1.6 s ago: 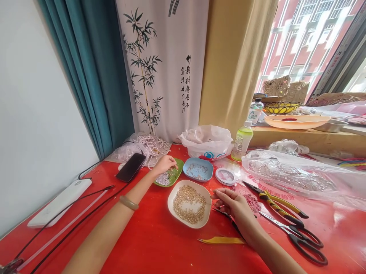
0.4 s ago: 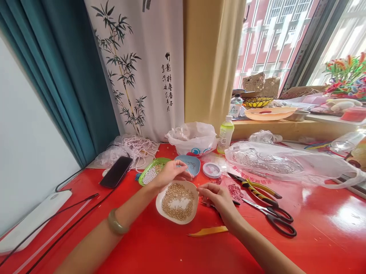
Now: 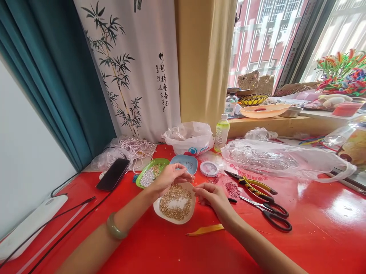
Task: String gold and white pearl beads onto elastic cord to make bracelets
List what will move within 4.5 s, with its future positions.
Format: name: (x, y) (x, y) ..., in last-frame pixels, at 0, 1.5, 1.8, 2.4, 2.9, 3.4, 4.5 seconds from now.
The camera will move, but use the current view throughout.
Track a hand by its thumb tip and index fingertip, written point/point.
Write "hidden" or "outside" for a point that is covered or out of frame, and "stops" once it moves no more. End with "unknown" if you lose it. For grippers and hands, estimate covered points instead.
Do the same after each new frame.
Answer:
right hand: (194, 189)/(195, 194) (194, 189)/(195, 195) (193, 190)/(195, 195) (193, 190)/(195, 196) (193, 191)/(195, 197) (194, 190)/(196, 197) (199, 183)/(197, 183)

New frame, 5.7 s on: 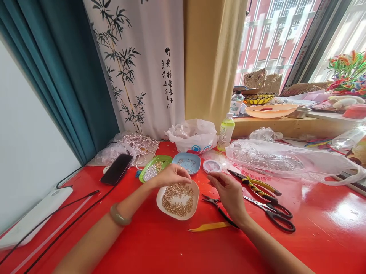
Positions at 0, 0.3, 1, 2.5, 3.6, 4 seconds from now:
left hand: (191, 181)/(191, 183) (196, 177)/(197, 176) (198, 177)/(198, 178) (199, 185)/(198, 188) (199, 183)/(191, 186) (200, 183)/(187, 183)
right hand: (209, 177)/(207, 176) (204, 183)/(201, 182) (205, 180)/(201, 178) (202, 183)/(195, 182) (205, 186)/(197, 178) (207, 187)/(200, 182)

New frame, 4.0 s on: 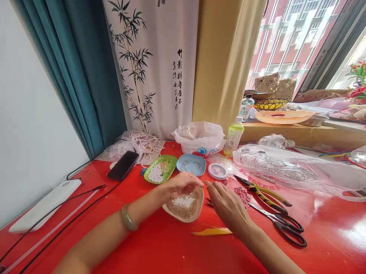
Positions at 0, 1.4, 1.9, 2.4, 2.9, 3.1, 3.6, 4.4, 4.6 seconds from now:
left hand: (206, 186)/(193, 185) (203, 189)/(201, 190) (203, 189)/(201, 190) stops
right hand: (213, 191)/(205, 186) (210, 193)/(211, 200) (210, 193)/(211, 200) (210, 193)/(212, 201) (211, 193)/(212, 201) (210, 193)/(212, 201) (209, 192)/(210, 199) (212, 192)/(210, 193) (214, 191)/(212, 193)

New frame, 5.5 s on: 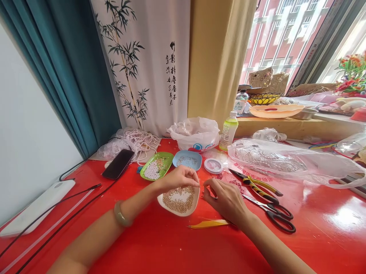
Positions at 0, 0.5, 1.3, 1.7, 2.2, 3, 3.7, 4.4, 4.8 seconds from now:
black-handled cutting pliers: hidden hidden (221, 207) (221, 207) (226, 203) (228, 222) (229, 221) (228, 220) (239, 212)
thin beading cord: (202, 184) (200, 186) (200, 188) (199, 183) (205, 187) (211, 191) (213, 193) (214, 195) (210, 190)
left hand: (201, 185)/(199, 185) (198, 190)/(201, 183) (198, 189)/(199, 190) (197, 186)/(198, 186) (204, 189)/(204, 189) (208, 191)/(209, 192) (212, 194)/(213, 198) (211, 196)/(212, 201) (207, 191)/(207, 193)
right hand: (208, 187)/(206, 189) (205, 189)/(203, 192) (208, 186)/(208, 189) (221, 196)/(224, 192) (226, 209)/(227, 194) (227, 232)/(217, 223) (227, 229)/(218, 223) (224, 224)/(223, 224) (238, 220)/(237, 209)

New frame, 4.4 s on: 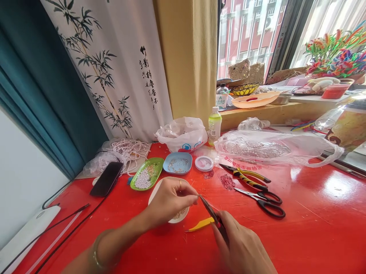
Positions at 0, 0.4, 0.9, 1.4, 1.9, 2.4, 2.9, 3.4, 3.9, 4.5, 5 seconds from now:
black-handled cutting pliers: (216, 218) (228, 207) (229, 202) stops
yellow and black pliers: (241, 174) (241, 174) (241, 174) (241, 174) (241, 174) (241, 174) (239, 174) (237, 171) (208, 193) (196, 187) (196, 186)
thin beading cord: (199, 196) (195, 190) (199, 192) (205, 159) (208, 155) (190, 174) (185, 177) (181, 170) (182, 173) (191, 180) (189, 179)
left hand: (196, 198)/(198, 201) (192, 192)/(193, 195) (197, 194)/(199, 195) (193, 210)/(199, 218) (184, 215)/(194, 216) (188, 181)/(189, 182) (185, 176)/(185, 178) (180, 170)/(181, 172) (182, 172)/(183, 174) (188, 181)/(193, 179) (188, 181)/(193, 178)
right hand: (214, 223)/(213, 223) (228, 216)/(228, 204) (205, 189)/(195, 204) (208, 158)/(208, 156) (212, 157)/(211, 152) (192, 168)/(188, 170) (240, 178)/(247, 178) (233, 175)/(233, 183) (212, 194)/(205, 196) (200, 184)/(193, 187) (201, 184)/(194, 185)

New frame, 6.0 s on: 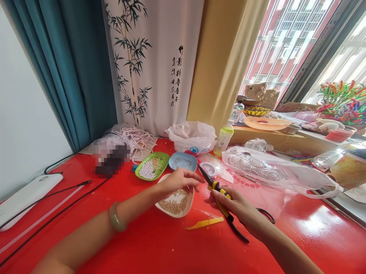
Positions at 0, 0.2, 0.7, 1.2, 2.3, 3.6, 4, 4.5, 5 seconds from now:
yellow and black pliers: (216, 190) (216, 191) (235, 184) (241, 188) (243, 191) stops
thin beading cord: (202, 183) (203, 186) (200, 182) (194, 166) hidden (197, 186) (202, 181) (205, 179) (192, 190)
left hand: (200, 183)/(204, 183) (202, 186)/(204, 186) (201, 182)/(199, 182) (195, 166)/(192, 166) (167, 147)/(165, 146) (174, 187)/(176, 187) (176, 190)/(178, 190) (187, 183)/(188, 180) (186, 181)/(187, 179)
right hand: (211, 188)/(212, 199) (211, 191)/(216, 206) (231, 180)/(230, 192) (238, 191)/(243, 195) (201, 197)/(199, 198) (197, 185)/(197, 189) (202, 181)/(202, 185) (206, 180)/(206, 185) (194, 195)/(195, 198)

